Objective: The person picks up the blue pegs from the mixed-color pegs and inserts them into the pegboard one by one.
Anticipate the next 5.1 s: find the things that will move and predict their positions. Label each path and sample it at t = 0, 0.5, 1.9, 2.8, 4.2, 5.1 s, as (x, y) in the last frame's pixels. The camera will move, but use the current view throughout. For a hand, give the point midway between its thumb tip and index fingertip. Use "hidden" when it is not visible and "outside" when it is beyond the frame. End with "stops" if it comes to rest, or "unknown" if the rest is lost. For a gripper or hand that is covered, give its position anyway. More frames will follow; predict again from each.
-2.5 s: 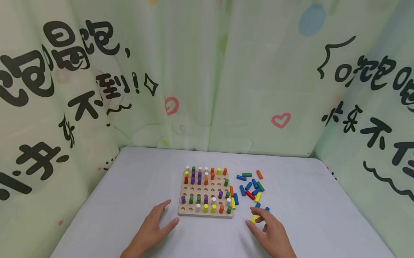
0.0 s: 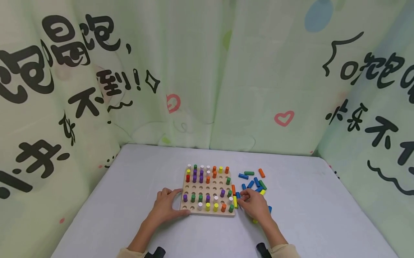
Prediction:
blue peg: (238, 196) (240, 198) (238, 192) (220, 188) (204, 188) (197, 185)
right hand: (244, 196) (246, 198) (244, 193) (226, 190) (211, 188) (204, 185)

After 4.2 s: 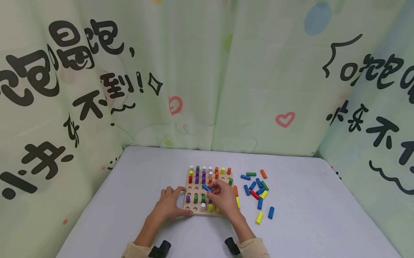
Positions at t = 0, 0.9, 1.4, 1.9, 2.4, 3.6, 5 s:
blue peg: (206, 188) (200, 186) (194, 187) (191, 188) stops
right hand: (213, 189) (207, 186) (202, 184) (198, 181) (195, 180) (202, 183) (236, 179)

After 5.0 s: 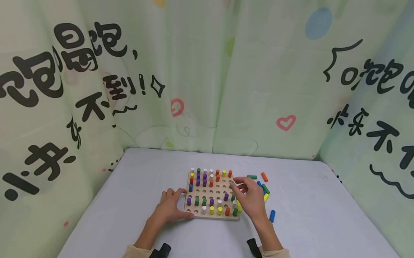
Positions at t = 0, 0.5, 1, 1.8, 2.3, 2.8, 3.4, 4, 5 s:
blue peg: (248, 192) (248, 192) (248, 192) (247, 192) (247, 192) (247, 192) (246, 186) (238, 181) (219, 185)
right hand: (237, 181) (249, 185) (253, 192) (253, 194) (253, 194) (254, 194) (253, 188) (245, 184) (227, 186)

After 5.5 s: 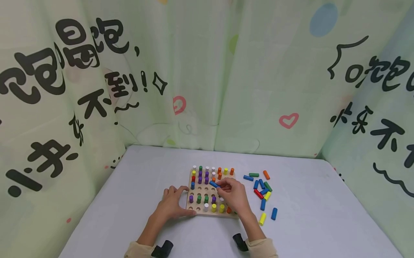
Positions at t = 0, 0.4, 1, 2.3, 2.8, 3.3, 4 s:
blue peg: (214, 185) (211, 186) (208, 187) (202, 187) stops
right hand: (223, 186) (221, 187) (218, 187) (209, 184) (208, 182) (209, 185) (218, 187)

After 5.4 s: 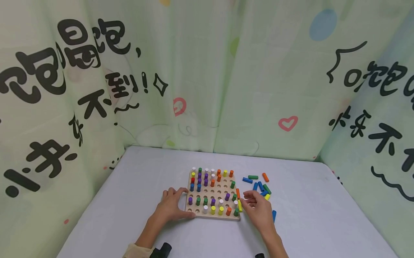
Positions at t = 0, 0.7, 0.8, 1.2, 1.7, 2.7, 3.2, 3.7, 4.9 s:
blue peg: hidden (262, 205) (262, 205) (262, 205) (262, 206) (262, 202) (255, 197) (244, 193) (223, 189)
right hand: (246, 195) (259, 199) (260, 200) (263, 204) (266, 207) (267, 205) (261, 199) (251, 195) (230, 191)

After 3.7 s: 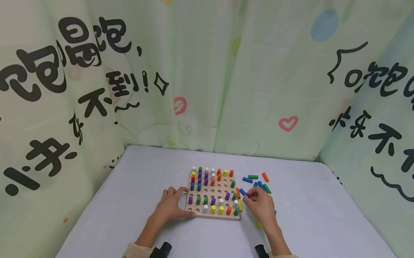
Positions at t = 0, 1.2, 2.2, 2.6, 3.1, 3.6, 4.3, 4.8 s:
blue peg: (244, 193) (223, 189) (216, 189) (214, 189) (211, 188) (209, 188) stops
right hand: (251, 195) (231, 191) (224, 191) (222, 191) (220, 189) (217, 187) (213, 184) (212, 183)

